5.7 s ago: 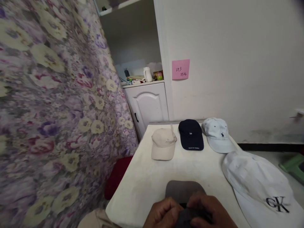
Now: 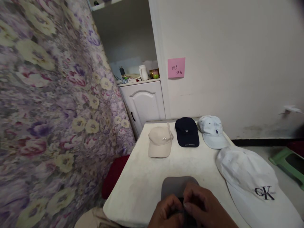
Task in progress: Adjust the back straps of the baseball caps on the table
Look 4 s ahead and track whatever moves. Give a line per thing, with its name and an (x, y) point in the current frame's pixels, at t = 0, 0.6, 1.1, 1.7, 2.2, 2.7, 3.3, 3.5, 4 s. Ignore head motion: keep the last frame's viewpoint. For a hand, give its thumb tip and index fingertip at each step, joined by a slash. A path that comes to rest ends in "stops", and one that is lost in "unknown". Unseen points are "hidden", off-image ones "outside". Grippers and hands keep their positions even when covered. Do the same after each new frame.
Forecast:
right hand: (185, 208)/(188, 208) (188, 207)/(187, 205) (191, 210)/(188, 210) (193, 214)/(190, 212) (193, 214)/(190, 212) (189, 208)/(188, 209) (194, 219)/(184, 211) (193, 215)/(181, 211) (192, 215)/(179, 211)

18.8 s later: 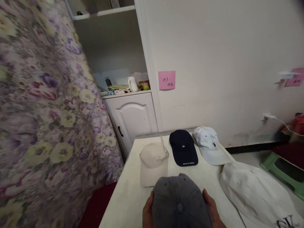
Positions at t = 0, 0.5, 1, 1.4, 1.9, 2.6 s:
right hand: (202, 189)/(184, 184) (197, 186)/(191, 182) (195, 178)/(180, 180) (195, 193)/(181, 192) (199, 192)/(182, 192) (197, 191)/(182, 188)

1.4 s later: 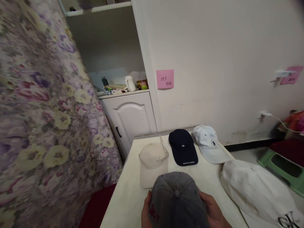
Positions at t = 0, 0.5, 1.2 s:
left hand: (154, 191)/(162, 188) (153, 191)/(153, 194) (151, 191)/(158, 190)

